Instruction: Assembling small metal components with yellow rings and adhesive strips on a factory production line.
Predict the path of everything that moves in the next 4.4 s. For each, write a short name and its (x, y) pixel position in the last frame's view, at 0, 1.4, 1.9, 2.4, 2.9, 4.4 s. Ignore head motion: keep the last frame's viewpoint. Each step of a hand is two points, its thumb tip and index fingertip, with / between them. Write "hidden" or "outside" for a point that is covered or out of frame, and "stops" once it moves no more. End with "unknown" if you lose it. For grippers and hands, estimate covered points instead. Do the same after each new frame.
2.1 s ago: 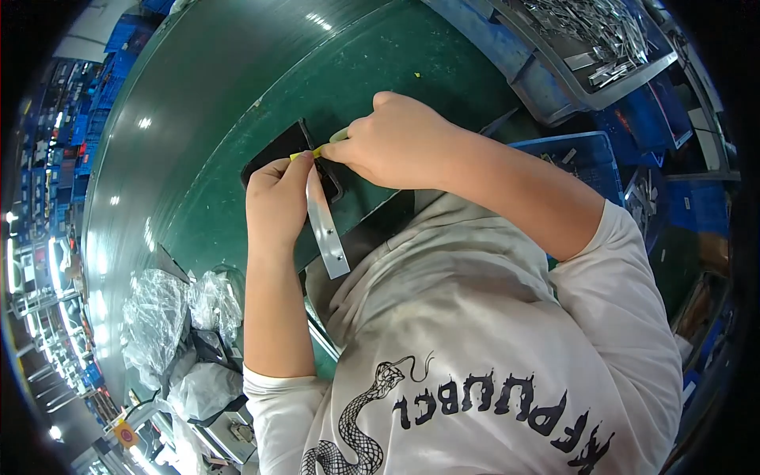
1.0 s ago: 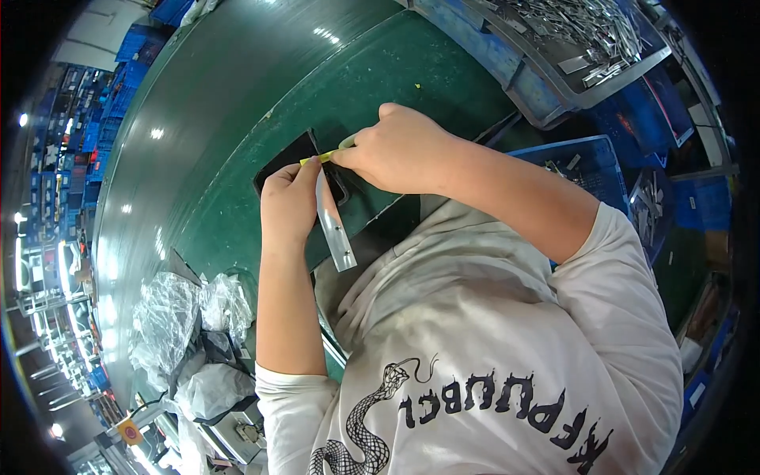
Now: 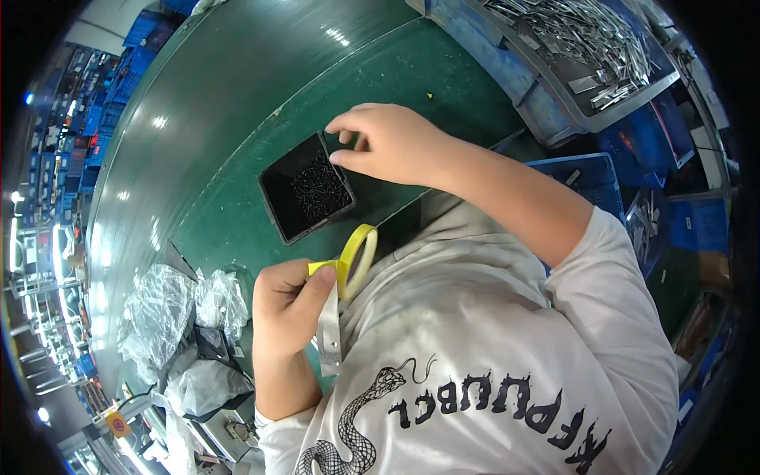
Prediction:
yellow tape roll: (357, 260) (373, 271) (375, 264) (373, 261) (370, 261) (358, 160)
flat metal strip: (329, 321) (340, 338) (340, 337) (341, 335) (341, 332) (340, 233)
left hand: (330, 267)/(321, 297) (345, 294)/(330, 320) (347, 290)/(334, 315) (346, 289)/(346, 306) (345, 284)/(345, 301) (317, 178)/(328, 197)
right hand: (342, 158)/(339, 138) (324, 162)/(321, 149) (325, 160)/(320, 147) (325, 163)/(318, 148) (340, 162)/(329, 142) (366, 177)/(355, 174)

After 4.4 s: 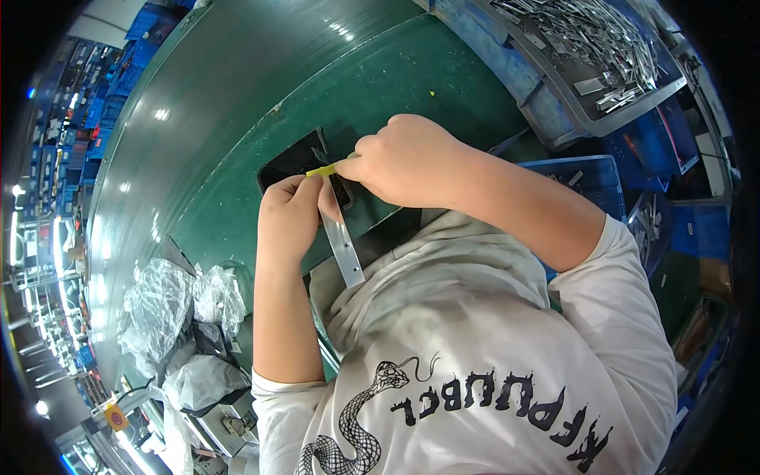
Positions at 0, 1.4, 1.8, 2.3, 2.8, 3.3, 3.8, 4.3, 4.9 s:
yellow tape roll: (356, 159) (352, 153) (397, 137) (404, 143) stops
flat metal strip: (337, 232) (336, 223) (301, 232) (334, 282) (399, 273) hidden hidden hidden hidden
left hand: (315, 176)/(326, 196) (312, 167)/(322, 180) (260, 211)/(275, 211) (299, 253)/(332, 256) (411, 268)/(417, 258) (389, 282)/(382, 233) (393, 281)/(390, 271) (392, 275)/(387, 265) (393, 270)/(388, 262)
right hand: (365, 176)/(353, 173) (363, 169)/(351, 163) (396, 178)/(374, 168) (401, 290)/(382, 270) (404, 303)/(409, 285) (573, 227)/(583, 195) (587, 75)/(588, 73) (581, 91)/(580, 85) (579, 90)/(578, 81)

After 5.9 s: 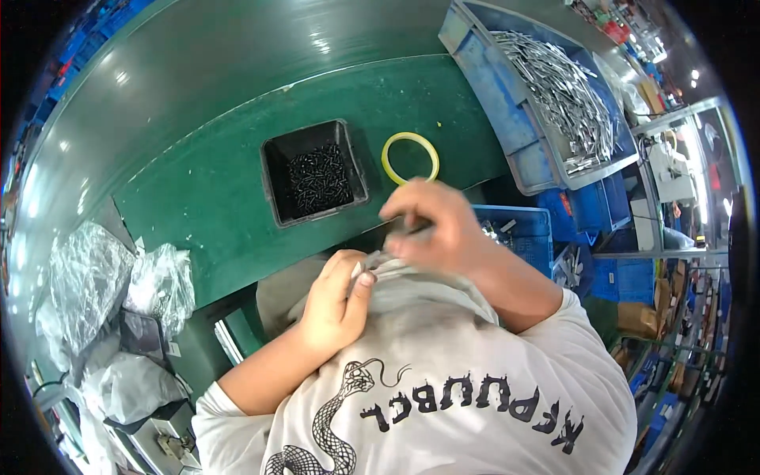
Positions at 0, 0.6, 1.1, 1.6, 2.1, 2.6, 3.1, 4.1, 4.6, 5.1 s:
yellow tape roll: (410, 159) (415, 203) (400, 244) (399, 247) (398, 246) (390, 248) (395, 243) (392, 253) (400, 251) (405, 267)
flat metal strip: (378, 258) (325, 249) (334, 271) (340, 272) (339, 273) (326, 266) (345, 279) (355, 283) (366, 297) (364, 275)
left hand: (372, 280)/(370, 265) (362, 263)/(352, 252) (370, 279)/(358, 258) (369, 279)/(364, 259) (368, 278)/(360, 261) (361, 275)/(353, 261) (356, 273)/(357, 255) (359, 282)/(355, 270) (372, 309)/(371, 293) (363, 262)/(370, 268)
right hand: (392, 242)/(390, 212) (422, 238)/(423, 231) (407, 288)/(406, 279) (406, 289)/(403, 280) (405, 291)/(402, 282) (404, 288)/(401, 280) (406, 284)/(401, 275) (401, 293)/(397, 281) (394, 285)/(388, 272) (396, 274)/(398, 270)

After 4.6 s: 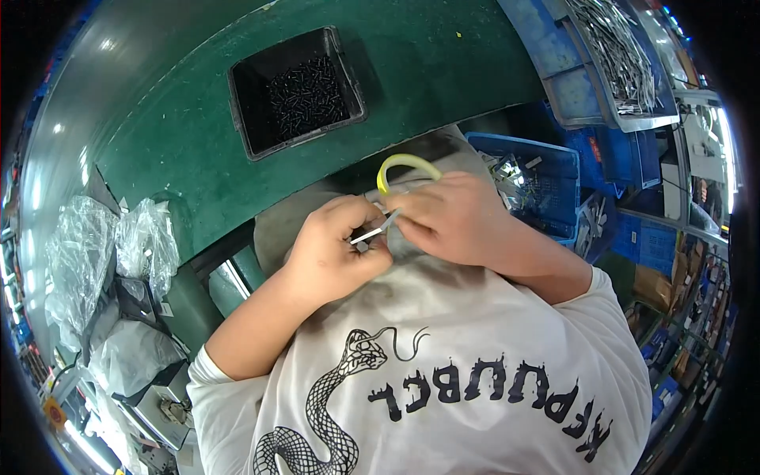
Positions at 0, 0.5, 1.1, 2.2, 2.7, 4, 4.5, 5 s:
yellow tape roll: (410, 180) (416, 200) (427, 200) (426, 198) (427, 195) (419, 173) (412, 171) (415, 163)
flat metal strip: (368, 236) (365, 210) (378, 208) (376, 206) (376, 209) (356, 206) (355, 198) (361, 187)
left hand: (375, 251)/(374, 231) (362, 194)/(373, 202) (378, 208)/(378, 213) (375, 209)/(373, 212) (379, 217)/(375, 215) (360, 200)/(364, 187) (372, 213)/(344, 171) (354, 199)/(353, 190)
right hand: (403, 221)/(394, 206) (405, 209)/(408, 204) (403, 203)/(412, 203) (403, 200)/(414, 202) (399, 205)/(415, 202) (430, 200)/(404, 175) (420, 202)/(394, 175) (420, 197)/(395, 173)

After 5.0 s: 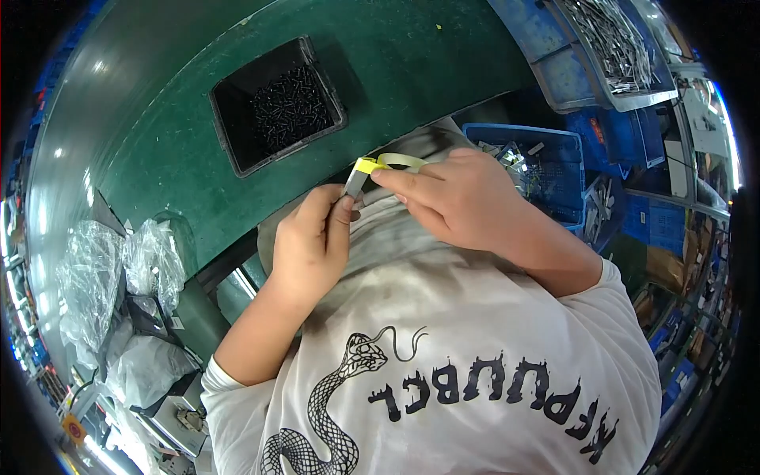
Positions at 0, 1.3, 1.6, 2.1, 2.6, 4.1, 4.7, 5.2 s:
yellow tape roll: (404, 164) (393, 122) (332, 81) (329, 71) (330, 69) (376, 68) (400, 73) (400, 73)
flat metal strip: (353, 192) (339, 224) (313, 177) (312, 159) (310, 156) (296, 152) (293, 229) (441, 251)
left hand: (347, 204)/(346, 196) (336, 149)/(340, 179) (295, 85)/(299, 119) (288, 76)/(299, 99) (289, 79)/(298, 102) (260, 91)/(274, 110) (248, 176)/(296, 187) (484, 283)/(461, 251)
right hand: (412, 198)/(384, 176) (400, 160)/(367, 150) (356, 86)/(336, 87) (344, 72)/(327, 76) (342, 74)/(324, 78) (376, 97)/(354, 73) (404, 169)/(392, 121) (422, 233)/(417, 219)

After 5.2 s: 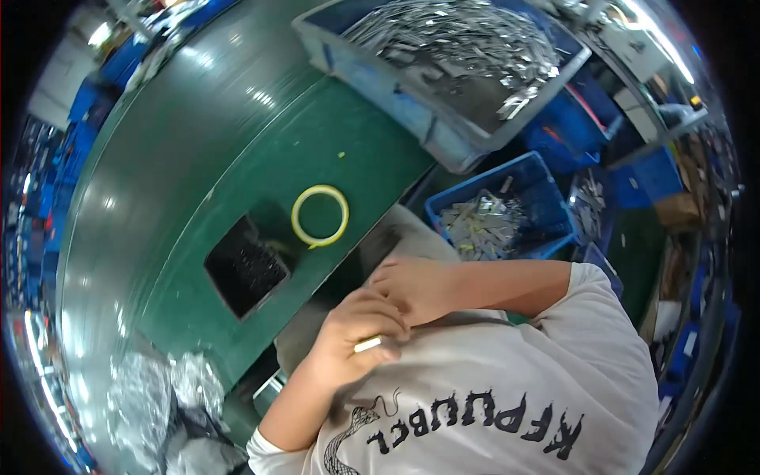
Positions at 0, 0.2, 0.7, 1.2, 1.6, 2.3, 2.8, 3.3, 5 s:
yellow tape roll: (319, 216) (319, 216) (319, 216) (319, 216) (319, 216) (319, 216) (319, 216) (338, 213) (338, 293)
flat metal strip: (375, 342) (418, 334) (410, 332) hidden hidden hidden hidden hidden hidden
flat metal strip: hidden hidden hidden hidden hidden hidden (337, 329) (317, 325) (316, 320)
left hand: (406, 358)/(401, 335) (431, 378)/(438, 328) (437, 355)/(429, 327) (360, 331)/(349, 314) (359, 329)/(350, 320) (357, 322)/(345, 314) (356, 343)/(350, 327) (322, 302)/(324, 298) (316, 303)/(336, 321)
right hand: (387, 324)/(382, 314) (415, 314)/(406, 305) (413, 310)/(403, 300) (547, 168)/(554, 160) (520, 70)/(522, 66) (509, 26)/(522, 36) (336, 332)/(349, 320) (355, 242)/(349, 234) (343, 316)/(337, 296)

